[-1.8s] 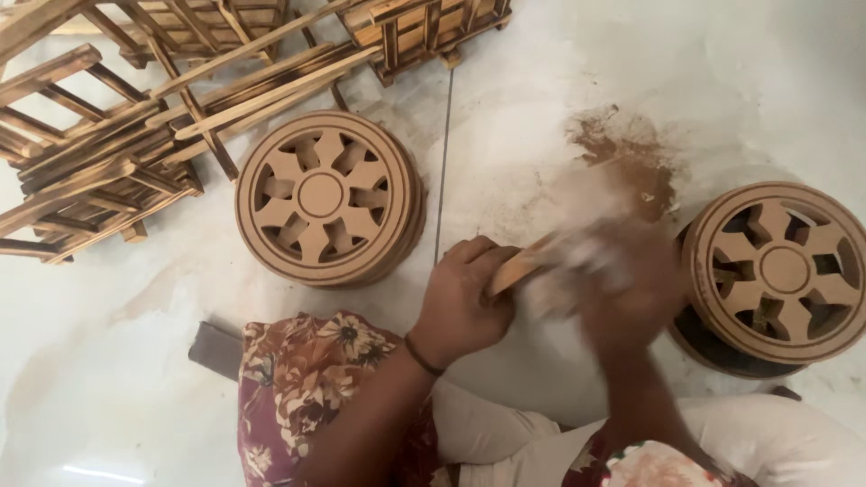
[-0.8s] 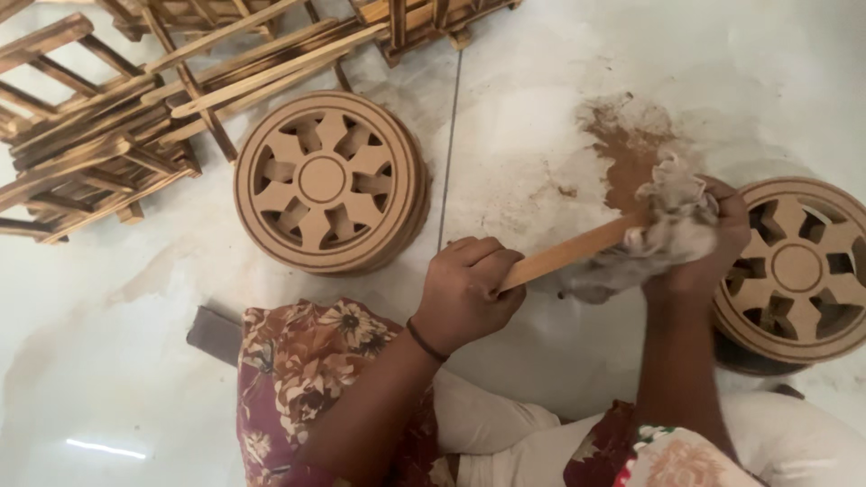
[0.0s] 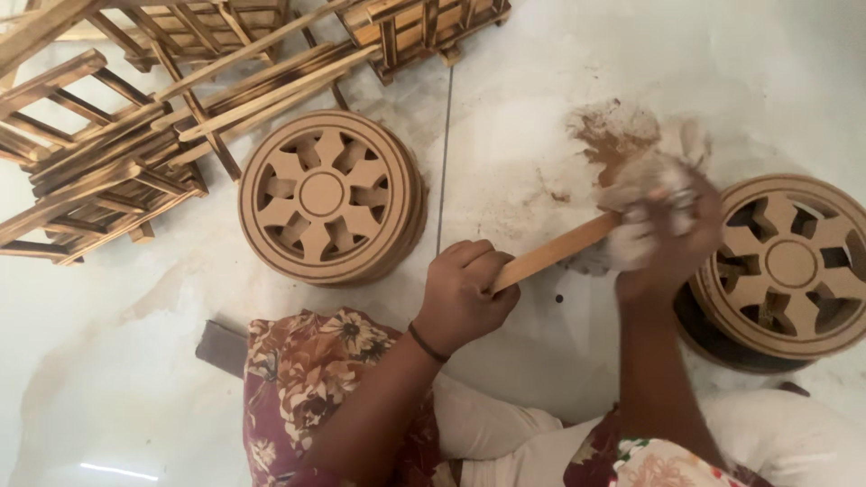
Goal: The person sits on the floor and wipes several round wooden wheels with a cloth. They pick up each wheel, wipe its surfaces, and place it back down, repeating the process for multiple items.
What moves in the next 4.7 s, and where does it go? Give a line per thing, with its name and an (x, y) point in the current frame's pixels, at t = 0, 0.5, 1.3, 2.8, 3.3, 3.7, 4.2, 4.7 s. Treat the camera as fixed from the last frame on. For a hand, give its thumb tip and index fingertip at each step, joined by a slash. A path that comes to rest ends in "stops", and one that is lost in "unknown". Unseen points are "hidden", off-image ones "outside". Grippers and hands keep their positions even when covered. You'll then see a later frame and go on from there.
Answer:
crumpled grey cloth: (647, 203) (629, 197) (659, 200) (618, 217) (682, 199) (539, 221) (484, 250) (532, 203)
wooden wheel with one uncut slot: (568, 249) (536, 238) (559, 256) (543, 262) (519, 248) (505, 242) (498, 234) (505, 236)
left hand: (509, 282)/(509, 268) (482, 266)/(472, 251) (522, 284)/(498, 262) (521, 295)/(505, 245) (495, 236)/(471, 219) (460, 217)/(449, 206) (442, 216)/(435, 207) (477, 243)/(452, 213)
right hand: (662, 188)/(672, 168) (673, 185)/(655, 175) (654, 189)/(669, 179) (606, 227)/(634, 197) (670, 201)/(720, 178) (540, 232)/(549, 208) (475, 306)/(462, 291) (493, 244)/(501, 203)

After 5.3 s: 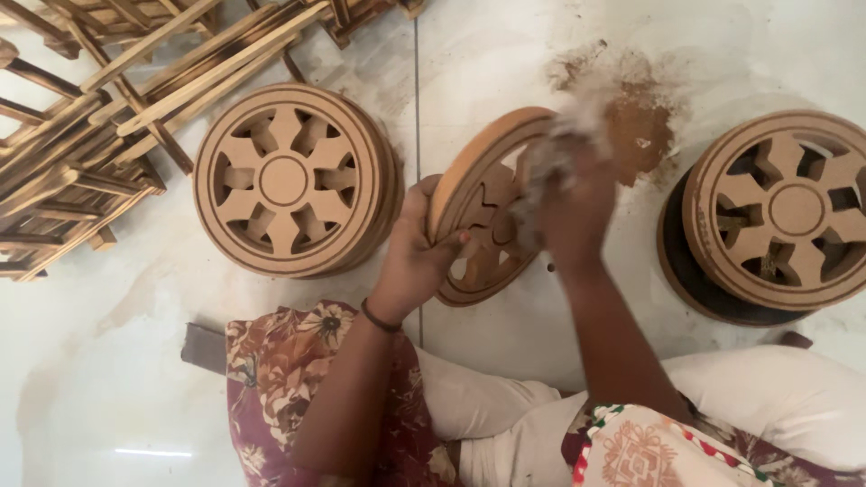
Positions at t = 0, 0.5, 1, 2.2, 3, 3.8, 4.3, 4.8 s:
crumpled grey cloth: (558, 152) (571, 154) (589, 138) hidden outside (706, 239) (617, 212) (609, 200)
wooden wheel with one uncut slot: (498, 210) (500, 209) (509, 208) (712, 163) (776, 225) stops
round wooden spoked wheel: (283, 180) (283, 180) (283, 180) (283, 180) (283, 180) (283, 180) (280, 163) (336, 166)
left hand: (466, 233)/(451, 179) (470, 234)/(453, 177) (472, 236)/(459, 184) (625, 160)/(612, 135) (687, 252)/(652, 199) (252, 204)/(220, 213) (262, 207)/(239, 204) (315, 225)/(277, 192)
right hand: (544, 170)/(548, 147) (551, 173)/(553, 148) (574, 150)/(578, 125) unknown

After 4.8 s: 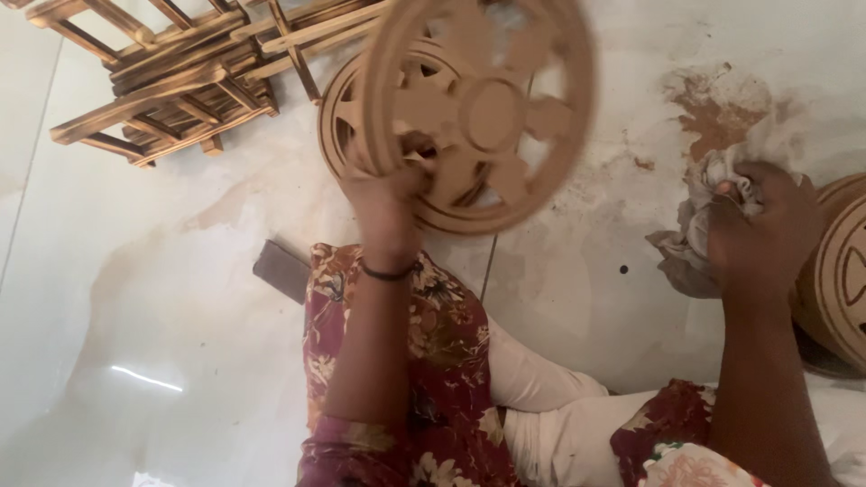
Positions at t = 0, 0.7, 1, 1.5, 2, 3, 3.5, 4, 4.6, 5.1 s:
crumpled grey cloth: (706, 216) (661, 186) (706, 178) (654, 198) (615, 197) (611, 208) (691, 178) (602, 208) (638, 180) (619, 213)
round wooden spoked wheel: (484, 111) (595, 214) (623, 200) (624, 166) (623, 164) (647, 176) (627, 168) (633, 166) (591, 169) (573, 175)
left hand: (425, 172)/(399, 133) (567, 238)/(575, 194) (563, 228)/(570, 194) (572, 215)/(565, 167) (552, 213)/(556, 175) (574, 227)/(582, 197) (564, 210)/(571, 177) (555, 183)/(546, 173) (515, 163)/(512, 157) (521, 160)/(501, 160)
right hand: (731, 192)/(747, 180) (626, 215)/(687, 178) (675, 199)/(710, 161) (657, 201)/(667, 169) (599, 229)/(606, 184) (593, 228)/(611, 199) (663, 192)/(696, 151) (557, 256)/(562, 223) (623, 212)/(652, 164) (589, 231)/(617, 207)

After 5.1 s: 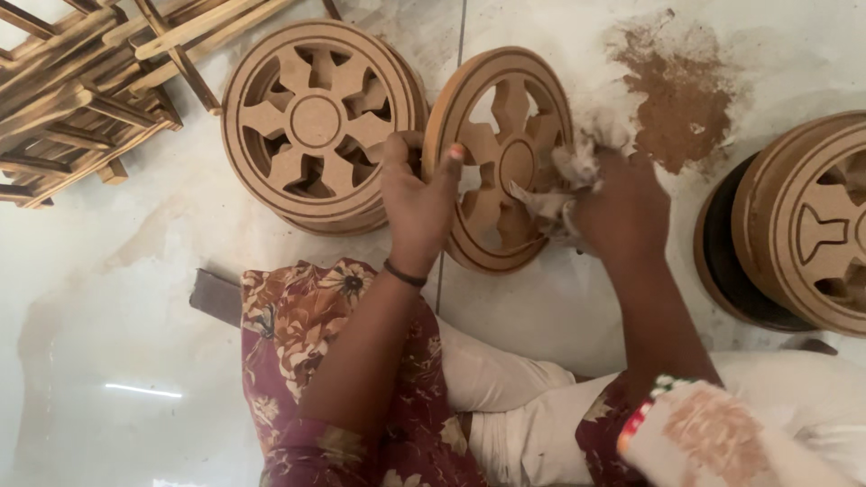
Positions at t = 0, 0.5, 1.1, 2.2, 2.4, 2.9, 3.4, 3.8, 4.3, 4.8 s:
crumpled grey cloth: (568, 187) (526, 235) (508, 229) (536, 226) (523, 224) (547, 182) (605, 128) (557, 171) (611, 162) (654, 137)
round wooden spoked wheel: (506, 162) (513, 159) (502, 163) (506, 156) (508, 157) (518, 155) (522, 166) (563, 185) (540, 180) (543, 186)
left hand: (454, 146)/(435, 147) (465, 151)/(435, 147) (450, 149)/(418, 149) (448, 147)/(423, 146) (444, 146)/(420, 143) (460, 146)/(434, 141) (480, 168)/(462, 139) (524, 219)/(507, 179) (498, 187)/(486, 152) (503, 190)/(484, 153)
right hand: (540, 210)/(567, 180) (536, 248)/(530, 212) (507, 270)/(497, 236) (477, 258)/(481, 219) (478, 274)/(464, 252) (515, 241)/(510, 216) (607, 175)/(615, 168) (563, 187)/(585, 161) (545, 214)/(551, 189) (632, 144)/(665, 113)

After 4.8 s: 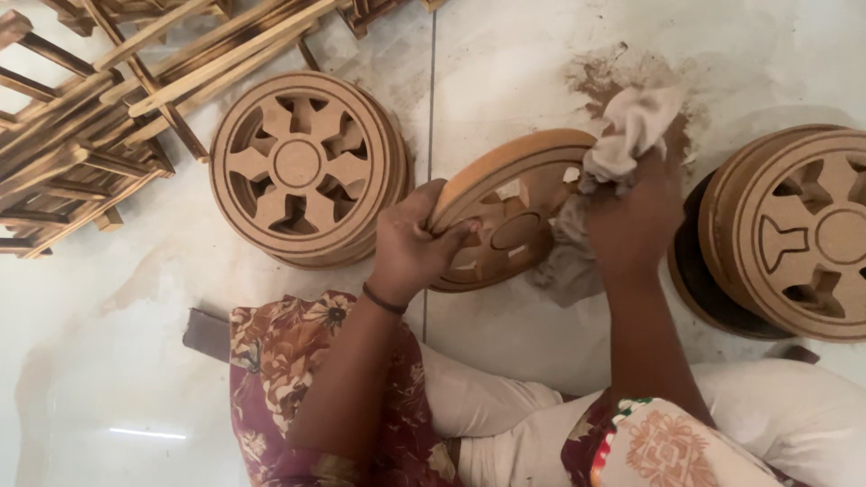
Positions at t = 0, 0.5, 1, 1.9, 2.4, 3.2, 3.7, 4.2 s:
crumpled grey cloth: (616, 162) (582, 155) (568, 186) (639, 202) (473, 238) (630, 189) (591, 217) (642, 216)
round wooden spoked wheel: (514, 214) (498, 207) (504, 211) (499, 192) (525, 171) (533, 204) (506, 205) (451, 219)
left hand: (477, 220)/(457, 186) (466, 208)/(447, 183) (472, 215)/(452, 187) (464, 209)/(435, 181) (480, 219)/(454, 178) (474, 210)/(450, 179) (452, 206)/(437, 171) (425, 214)/(402, 136)
right hand: (597, 169)/(623, 140) (562, 213)/(565, 173) (557, 237)/(551, 207) (648, 234)/(641, 195) (514, 228)/(515, 205) (625, 192)/(633, 162) (587, 249)/(594, 200) (655, 212)/(674, 168)

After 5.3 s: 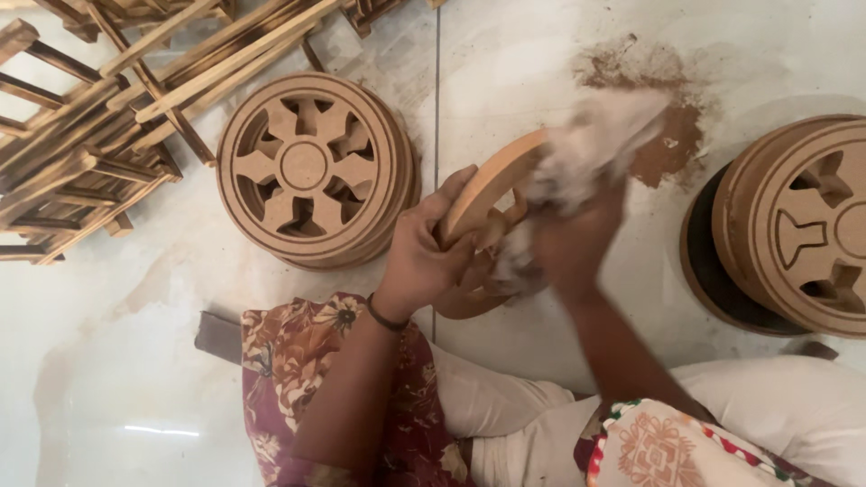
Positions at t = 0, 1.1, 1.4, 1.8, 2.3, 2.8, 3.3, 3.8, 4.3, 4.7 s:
crumpled grey cloth: (579, 169) (568, 189) (500, 250) (859, 249) outside outside (543, 224) (519, 232) (547, 222) (551, 209)
round wooden spoked wheel: (501, 216) (492, 195) (489, 204) (552, 205) outside (842, 228) stops
left hand: (475, 236)/(471, 166) (446, 212)/(428, 154) (459, 212)/(434, 165) (523, 220)/(511, 187) (757, 311)/(798, 328) (672, 301)/(699, 265) (542, 293)/(493, 205) (509, 235)/(491, 209) (374, 197)/(342, 175) (279, 164)/(258, 190)
right hand: (529, 195)/(576, 155) (554, 200)/(572, 163) (483, 259)/(486, 234) outside outside outside (585, 232)/(568, 213) (531, 297)/(555, 202) (538, 262)/(550, 197) (534, 247)/(561, 181)

